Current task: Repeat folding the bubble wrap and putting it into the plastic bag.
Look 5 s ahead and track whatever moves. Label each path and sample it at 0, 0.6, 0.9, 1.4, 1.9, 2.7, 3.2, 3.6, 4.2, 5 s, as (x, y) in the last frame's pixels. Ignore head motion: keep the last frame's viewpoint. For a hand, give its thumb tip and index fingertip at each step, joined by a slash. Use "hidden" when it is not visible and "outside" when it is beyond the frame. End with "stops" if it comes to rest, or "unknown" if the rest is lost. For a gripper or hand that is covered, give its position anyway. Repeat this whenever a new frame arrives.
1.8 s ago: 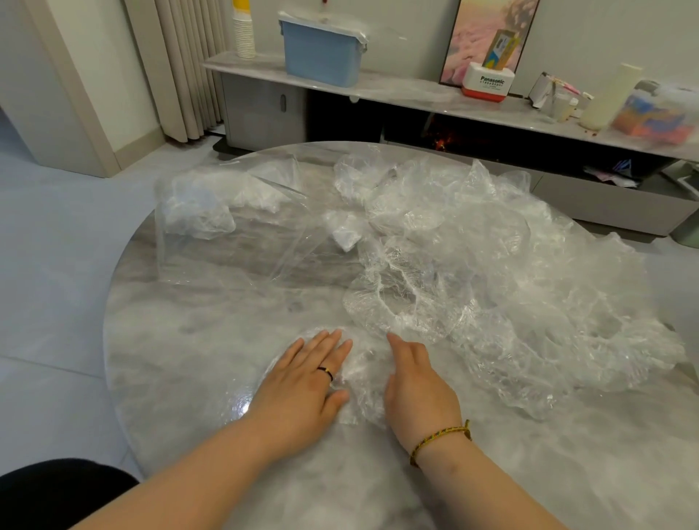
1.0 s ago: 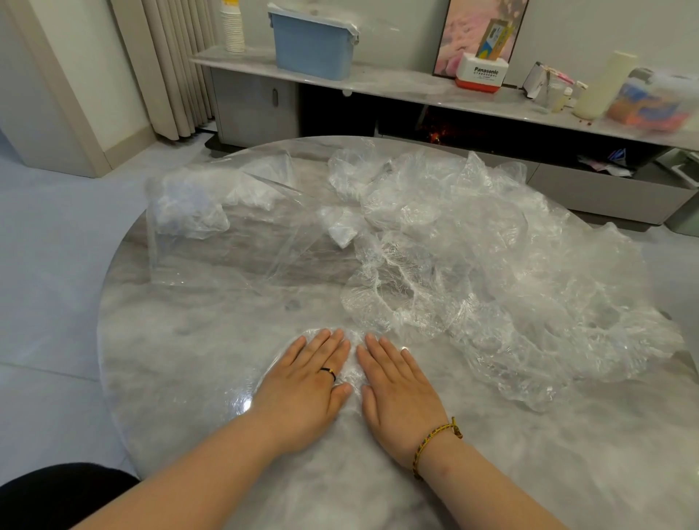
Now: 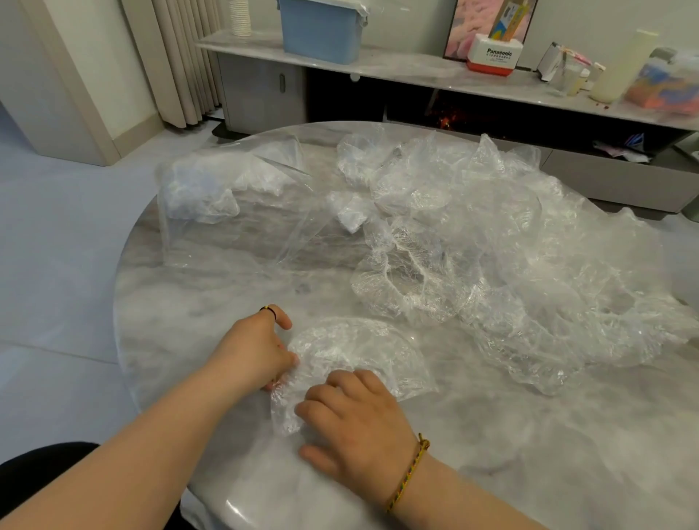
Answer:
clear crinkled plastic wrap: (347, 361) (349, 377) (366, 367) (368, 361) (376, 362) (359, 358) (359, 358) (353, 355) (353, 372) (352, 252)
left hand: (295, 351)/(292, 325) (339, 348)/(348, 353) (346, 376)/(345, 337) (342, 338)/(343, 297) (366, 348)/(375, 331) (357, 378)/(362, 305) (360, 374)/(361, 306) (348, 339)/(322, 294) (344, 366)/(340, 350) (218, 247)/(199, 221)
right hand: (301, 436)/(305, 414) (336, 383)/(344, 400) (404, 352)/(404, 366) (407, 332)/(400, 349) (394, 337)/(392, 331) (365, 346)/(350, 343) (355, 381)/(345, 370) (374, 347)/(376, 329) (348, 389)/(353, 294) (362, 277)/(357, 268)

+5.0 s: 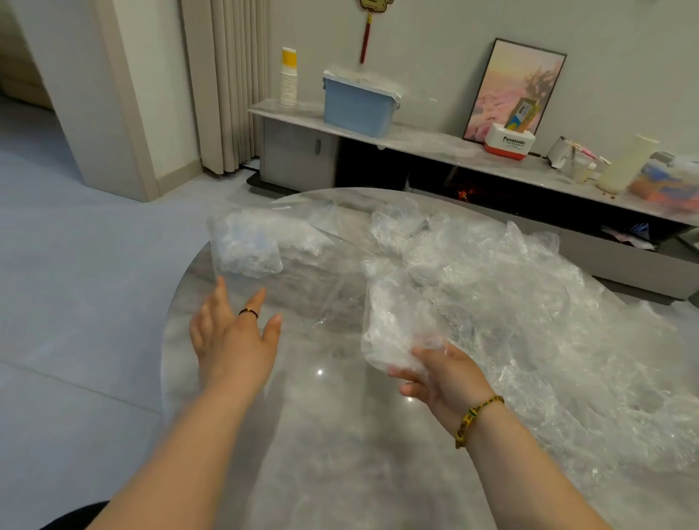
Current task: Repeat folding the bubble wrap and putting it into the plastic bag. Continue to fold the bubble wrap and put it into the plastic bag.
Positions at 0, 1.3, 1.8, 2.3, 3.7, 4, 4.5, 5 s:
clear crinkled plastic wrap: (399, 326) (260, 247) (258, 251) (266, 245) (291, 262) stops
clear crinkled plastic wrap: (430, 338) (430, 338) (430, 338) (430, 338) (430, 338) (425, 335) (403, 418) (398, 433)
left hand: (274, 307)/(257, 280) (223, 340)/(216, 293) (224, 335)/(216, 287) (227, 336)/(220, 287) (378, 406)/(359, 409) (374, 412)/(366, 382) (374, 426)/(369, 448) (356, 472)/(343, 459)
right hand: (405, 350)/(404, 342) (269, 241)/(286, 237) (264, 242)/(260, 212) (272, 246)/(279, 221) (436, 428)/(445, 395) (418, 404)/(423, 397) (418, 506)/(417, 426) (446, 482)/(430, 475)

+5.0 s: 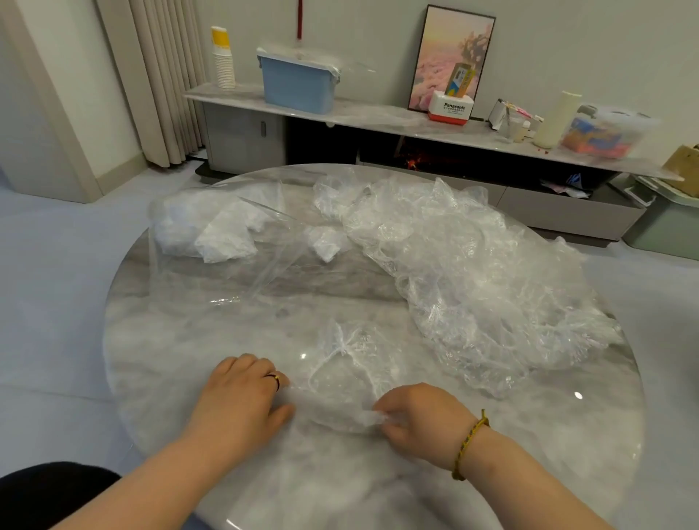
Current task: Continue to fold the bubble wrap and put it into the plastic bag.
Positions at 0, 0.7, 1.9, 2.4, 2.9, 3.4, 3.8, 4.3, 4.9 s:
clear crinkled plastic wrap: (344, 379) (345, 380) (344, 366) (347, 371) (370, 368) (335, 384) (348, 382) (365, 389) (356, 377)
left hand: (292, 406)/(285, 402) (301, 346)/(306, 351) (330, 378)/(326, 360) (333, 391)/(324, 382) (305, 336)/(317, 329) (299, 414)/(342, 367) (325, 382)/(293, 386) (357, 364)/(355, 353) (349, 398)/(339, 387)
right hand: (376, 405)/(366, 405) (379, 358)/(388, 378) (345, 341)/(349, 334) (350, 358)/(344, 319) (312, 402)/(324, 406) (327, 404)/(332, 409) (384, 335)/(374, 339) (387, 353)/(373, 343) (360, 374)/(357, 348)

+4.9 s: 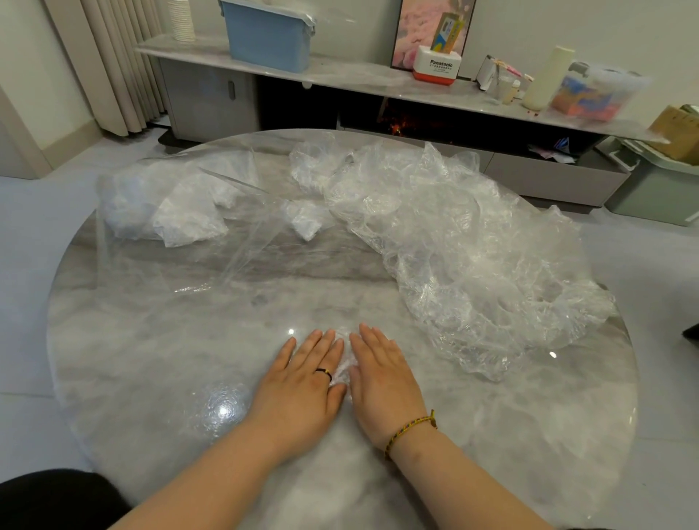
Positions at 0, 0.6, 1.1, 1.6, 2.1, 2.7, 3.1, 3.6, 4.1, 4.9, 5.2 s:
clear crinkled plastic wrap: (345, 364) (346, 358) (339, 364) (346, 370) (338, 369) (271, 237) (196, 223) (191, 195) (195, 187) (215, 203) (215, 203)
left hand: (338, 392)/(327, 377) (344, 386)/(349, 316) (341, 343)/(330, 306) (327, 358)/(312, 351) (317, 351)/(315, 327) (141, 255)/(131, 238) (131, 304)/(124, 276) (112, 300)/(110, 260) (114, 299)/(116, 260) (130, 264)/(129, 236) (272, 325)/(278, 326)
right hand: (350, 368)/(345, 335) (361, 372)/(353, 315) (342, 359)/(347, 316) (357, 350)/(366, 320) (339, 355)/(333, 341) (279, 236)/(272, 227) (213, 207)/(216, 204) (199, 186)/(207, 163) (163, 219)/(159, 188) (200, 226)/(184, 223) (367, 320)/(372, 304)

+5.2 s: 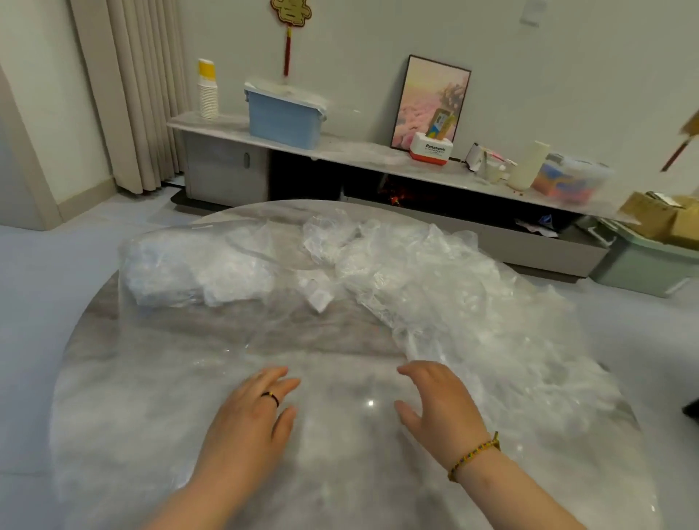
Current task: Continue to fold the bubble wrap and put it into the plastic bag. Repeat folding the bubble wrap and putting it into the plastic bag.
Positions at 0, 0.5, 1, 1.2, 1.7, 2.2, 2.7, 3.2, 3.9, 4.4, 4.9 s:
clear crinkled plastic wrap: hidden (485, 312) (437, 345) (367, 425) (341, 450) (334, 438) (345, 455) (352, 475) (337, 471) (338, 472) (317, 478)
left hand: (293, 411)/(294, 408) (311, 444)/(301, 434) (320, 408)/(303, 357) (338, 439)/(310, 386) (281, 411)/(267, 356) outside/(341, 431) (300, 435)/(304, 457) (335, 441)/(339, 421) (332, 472)/(314, 469) (342, 504)/(335, 406) (285, 430)/(285, 394)
right hand: (387, 406)/(390, 388) (462, 316)/(481, 303) (450, 370)/(458, 390) (464, 432)/(444, 431) (430, 415)/(430, 374) (389, 470)/(373, 470) (393, 429)/(400, 456) (385, 445)/(385, 441) (355, 456)/(345, 447) (355, 459)/(346, 445) (361, 492)/(363, 452)

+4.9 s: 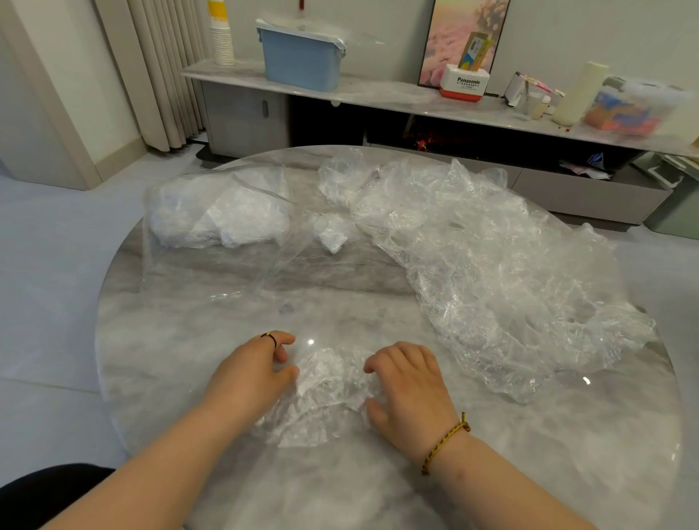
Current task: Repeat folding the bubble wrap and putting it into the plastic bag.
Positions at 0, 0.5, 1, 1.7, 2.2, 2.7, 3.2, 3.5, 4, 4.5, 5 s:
clear crinkled plastic wrap: (324, 396) (361, 386) (366, 384) (375, 384) (368, 388) (368, 377) (362, 380) (373, 389) (365, 392) (340, 367) (254, 249)
left hand: (294, 353)/(294, 323) (327, 397)/(355, 344) (328, 413)/(320, 418) (356, 375)/(357, 345) (362, 418)/(358, 395) (360, 427)/(354, 399) (381, 394)/(362, 337) (365, 387)/(345, 356) (346, 379)/(350, 358) (301, 325)/(308, 305) (182, 284)/(169, 271)
right hand: (365, 408)/(364, 373) (331, 458)/(334, 427) (366, 370)/(378, 387) (406, 345)/(402, 323) (378, 373)/(365, 332) (391, 385)/(370, 330) (374, 376)/(367, 331) (384, 352)/(396, 310) (374, 365)/(372, 327) (340, 370)/(346, 371) (264, 256)/(248, 252)

